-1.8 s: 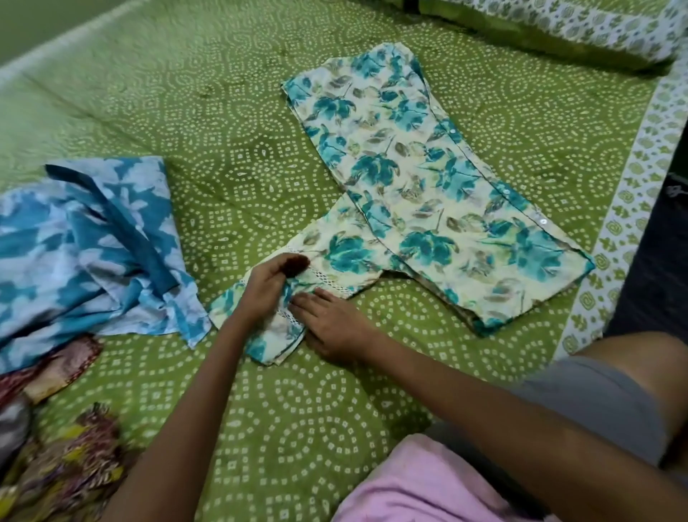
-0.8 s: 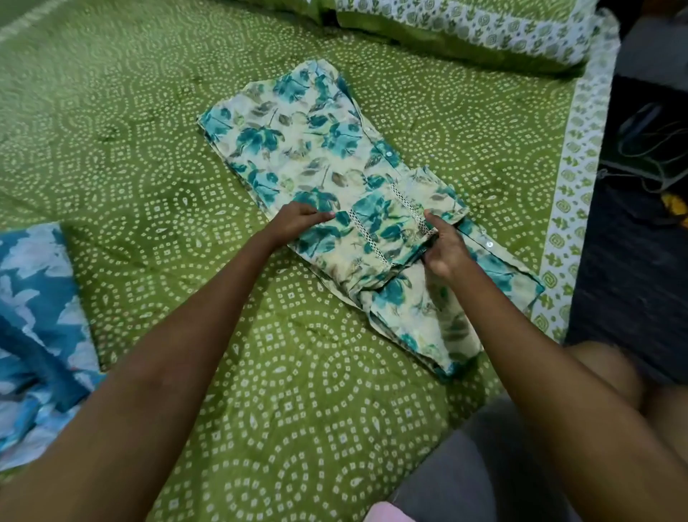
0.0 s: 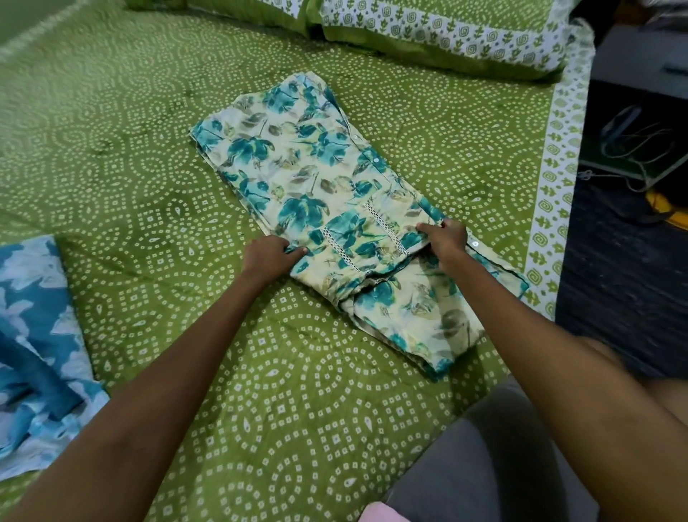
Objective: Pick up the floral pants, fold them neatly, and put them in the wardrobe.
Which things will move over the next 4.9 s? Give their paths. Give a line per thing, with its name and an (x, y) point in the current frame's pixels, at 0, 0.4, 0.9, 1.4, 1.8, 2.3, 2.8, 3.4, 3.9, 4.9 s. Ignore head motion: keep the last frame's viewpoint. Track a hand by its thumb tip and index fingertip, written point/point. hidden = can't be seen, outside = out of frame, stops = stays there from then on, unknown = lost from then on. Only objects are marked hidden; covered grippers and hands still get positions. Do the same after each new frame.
cream and teal floral garment: (344, 215) (340, 211) (335, 209) (341, 217) (343, 221) (346, 217) (343, 213) (342, 212) (345, 217) (321, 190)
left hand: (306, 246)/(283, 261) (341, 235)/(341, 212) (378, 275)/(340, 233) (374, 295)/(349, 256) (428, 371)/(424, 322) (430, 370)/(433, 325) (392, 316)/(387, 301) (373, 286)/(324, 245) (396, 317)/(372, 274) (360, 263)/(336, 277)
right hand: (418, 224)/(429, 225) (437, 205)/(441, 198) (385, 221)/(405, 190) (436, 244)/(458, 217) (538, 276)/(507, 246) (434, 227)/(449, 239) (444, 219)/(448, 212) (375, 245)/(386, 210) (446, 255)/(469, 227) (428, 209)/(442, 195)

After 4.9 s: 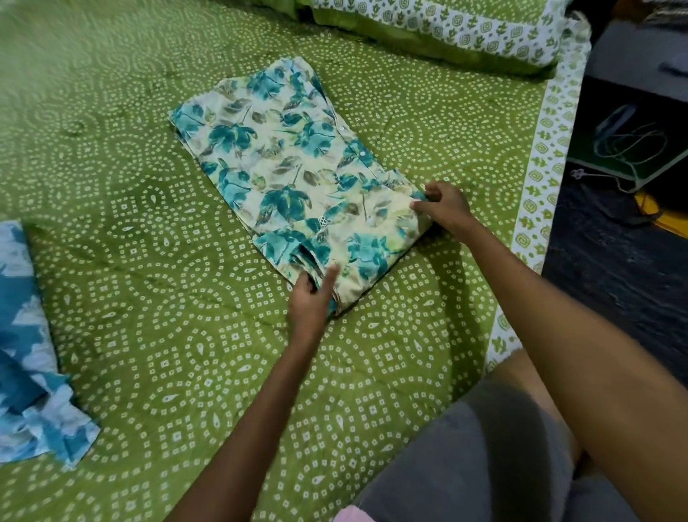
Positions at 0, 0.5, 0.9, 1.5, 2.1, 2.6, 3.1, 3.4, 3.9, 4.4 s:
cream and teal floral garment: (301, 183) (300, 183) (302, 241) (300, 240) (299, 241) (295, 257) (296, 249) (293, 256) (289, 233) (290, 198)
left hand: (336, 260)/(315, 273) (314, 269)/(315, 287) (252, 315)/(261, 336) (265, 295)/(254, 289) (270, 302)/(237, 307) (251, 333)/(208, 326) (289, 302)/(283, 274) (238, 329)/(261, 308) (221, 297)/(245, 301) (225, 261)/(226, 260)
right hand: (411, 205)/(426, 192) (407, 235)/(417, 232) (395, 305)/(411, 297) (360, 288)/(379, 281) (340, 311)/(361, 287) (310, 377)/(306, 360) (344, 298)/(362, 265) (378, 337)/(366, 283) (354, 280)/(351, 273) (389, 239)/(390, 236)

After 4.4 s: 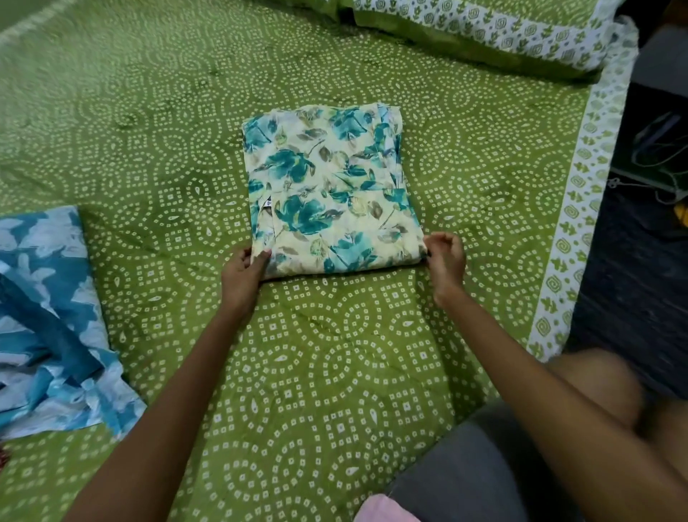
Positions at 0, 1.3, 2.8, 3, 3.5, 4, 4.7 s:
cream and teal floral garment: (331, 194) (333, 261) (339, 274) (340, 273) (339, 265) (338, 270) (337, 265)
left hand: (266, 252)/(265, 252) (268, 311)/(259, 334) (305, 196)/(302, 172) (290, 176)/(275, 157) (272, 231)/(272, 223) (278, 286)/(263, 277) (277, 288)/(256, 268)
right hand: (427, 238)/(428, 235) (407, 301)/(421, 310) (351, 198)/(354, 171) (363, 185)/(386, 164) (414, 219)/(421, 202) (394, 276)/(403, 259) (395, 303)/(407, 280)

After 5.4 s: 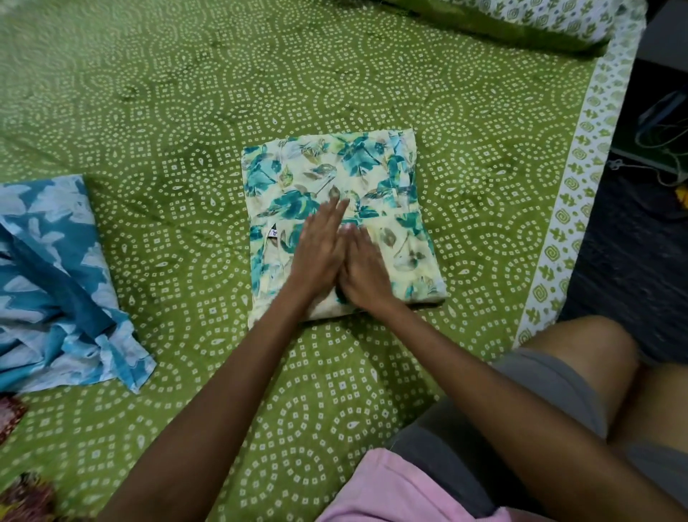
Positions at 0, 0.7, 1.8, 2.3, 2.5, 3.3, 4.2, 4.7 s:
cream and teal floral garment: (340, 224) (339, 232) (330, 170) (331, 188) (337, 220) (347, 220) (637, 155) outside
left hand: (349, 227)/(342, 203) (280, 241)/(281, 223) (242, 168)/(274, 192) (278, 198)/(268, 213) (281, 240)/(266, 251) (295, 194)/(288, 205) (568, 107)/(571, 120) outside
right hand: (336, 256)/(347, 228) (434, 264)/(420, 237) (399, 138)/(388, 154) (394, 187)/(396, 183) (401, 227)/(403, 221) (393, 196)/(398, 200) outside outside

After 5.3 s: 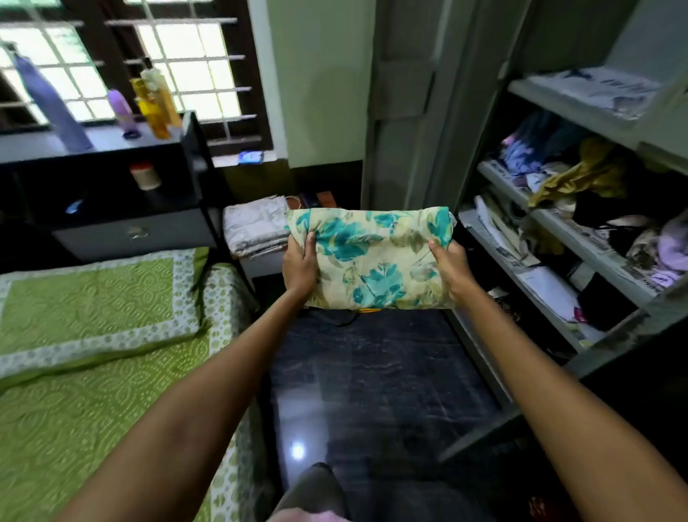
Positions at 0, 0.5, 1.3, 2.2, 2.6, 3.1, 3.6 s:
cream and teal floral garment: (373, 258) (445, 173) (546, 90) (595, 73) (584, 76) (587, 71) (590, 75)
left hand: (307, 237)/(302, 239) (405, 136)/(398, 145) (519, 49)/(515, 58) (561, 64)/(561, 70) (567, 72)/(574, 73) (563, 69)/(575, 65) (563, 68)/(574, 67)
right hand: (426, 242)/(423, 240) (502, 172)/(502, 174) (601, 89)/(600, 94) (646, 56)/(645, 56) (633, 48)/(637, 47) (625, 76)/(631, 72) (634, 73)/(646, 79)

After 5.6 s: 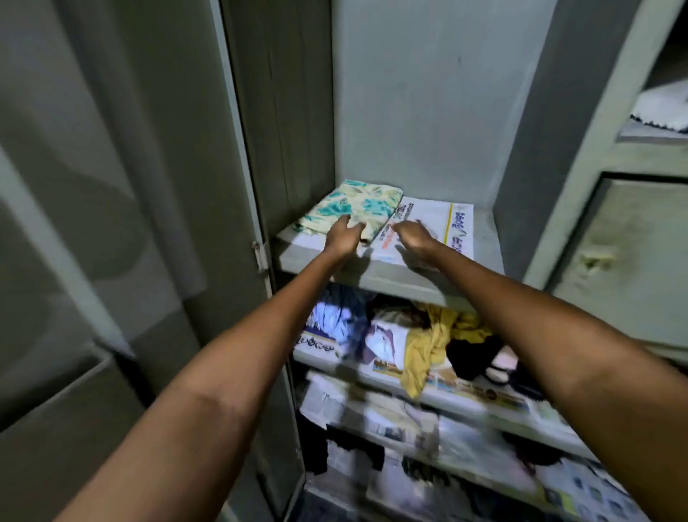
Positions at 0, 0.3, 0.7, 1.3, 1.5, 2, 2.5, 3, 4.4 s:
cream and teal floral garment: (353, 210) (352, 224) (352, 224) hidden hidden hidden hidden hidden hidden
left hand: (362, 223)/(347, 217) (376, 310)/(377, 296) (475, 453)/(468, 425) outside unknown
right hand: (391, 229)/(388, 233) (426, 295)/(420, 297) (545, 492)/(533, 484) unknown

